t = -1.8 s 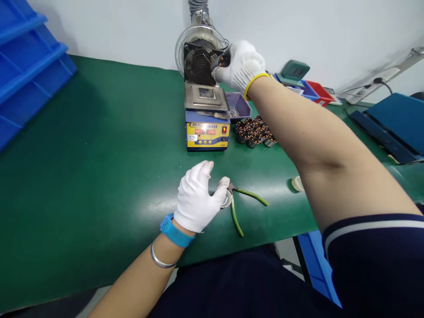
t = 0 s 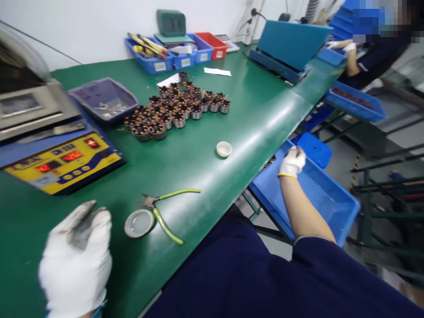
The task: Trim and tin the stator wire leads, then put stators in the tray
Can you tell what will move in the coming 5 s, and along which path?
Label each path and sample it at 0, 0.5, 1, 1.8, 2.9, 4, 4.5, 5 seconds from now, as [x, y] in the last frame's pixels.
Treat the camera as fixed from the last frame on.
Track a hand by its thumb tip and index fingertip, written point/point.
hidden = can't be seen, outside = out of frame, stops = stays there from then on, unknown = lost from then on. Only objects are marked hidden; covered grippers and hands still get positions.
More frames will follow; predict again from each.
copper-wound stator: [158, 130] [158, 132] [119, 235] [87, 269] [118, 247] [155, 204] [164, 202] [163, 203]
left hand: [110, 213]/[94, 202] [98, 211]/[88, 206] [70, 229]/[127, 238] [62, 240]/[77, 238] [32, 255]/[122, 242] [49, 240]/[54, 261] [27, 232]/[54, 244] [36, 232]/[52, 245]
right hand: [289, 137]/[284, 136] [157, 141]/[142, 121] [99, 263]/[83, 221] [32, 294]/[46, 276] [117, 260]/[44, 262] [147, 222]/[130, 205] [158, 214]/[139, 206] [158, 215]/[137, 211]

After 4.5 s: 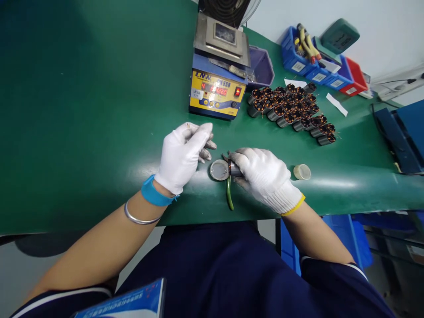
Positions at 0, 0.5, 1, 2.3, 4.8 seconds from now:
copper-wound stator: [237, 168] [235, 168] [235, 163] outside [347, 190]
left hand: [214, 120]/[207, 138] [215, 124]/[210, 138] [215, 126]/[211, 138] [221, 133]/[219, 140] [221, 128]/[217, 137]
right hand: [236, 173]/[230, 157] [236, 174]/[227, 158] [231, 161]/[233, 164] outside [347, 190]/[349, 174]

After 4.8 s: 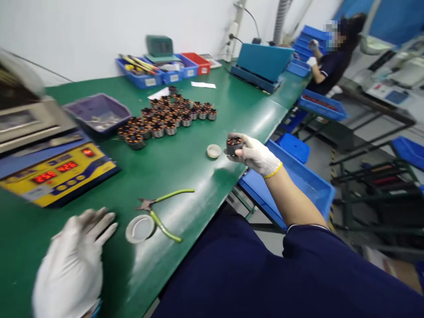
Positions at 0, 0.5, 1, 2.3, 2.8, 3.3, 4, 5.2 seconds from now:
copper-wound stator: [235, 148] [270, 163] hidden hidden hidden hidden hidden hidden
copper-wound stator: [135, 141] [135, 141] [135, 141] hidden [120, 231] [148, 237] [152, 211] [179, 196]
right hand: [232, 150]/[230, 135] [268, 158]/[270, 160] [270, 135]/[270, 131] [90, 255]/[62, 214] [73, 237]/[76, 244] [63, 282]/[79, 279] unknown

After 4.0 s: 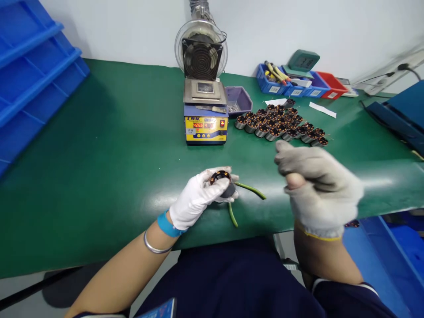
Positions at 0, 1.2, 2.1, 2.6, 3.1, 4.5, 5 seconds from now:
copper-wound stator: [223, 184] [241, 188] [236, 184] [242, 120] [220, 63] [382, 231] hidden
left hand: [232, 180]/[230, 172] [190, 151]/[192, 169] [201, 154]/[201, 157] [205, 159]/[205, 159] [200, 156]/[202, 158] [213, 162]/[214, 163] unknown

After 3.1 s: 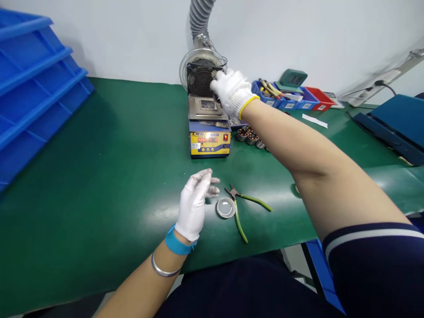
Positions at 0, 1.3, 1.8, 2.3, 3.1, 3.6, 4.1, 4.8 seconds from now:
copper-wound stator: [221, 81] [397, 237] hidden hidden hidden hidden hidden hidden
copper-wound stator: [240, 135] [240, 135] [240, 135] [240, 135] [239, 156] [218, 180] [232, 211] [233, 202]
left hand: [211, 172]/[210, 173] [222, 176]/[222, 177] unknown
right hand: [214, 95]/[219, 94] [392, 221]/[390, 224] unknown

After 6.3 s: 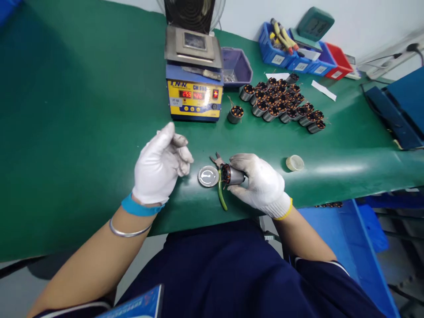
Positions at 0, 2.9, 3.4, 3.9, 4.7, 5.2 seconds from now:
copper-wound stator: [232, 175] [386, 138] [343, 219] hidden hidden hidden
copper-wound stator: [235, 114] [235, 114] [235, 114] [235, 114] [217, 142] [199, 155]
right hand: [232, 183]/[226, 164] [382, 142]/[367, 133] [348, 212]/[345, 216] [358, 200]/[372, 203] [226, 149]/[217, 117] [223, 162]/[217, 155]

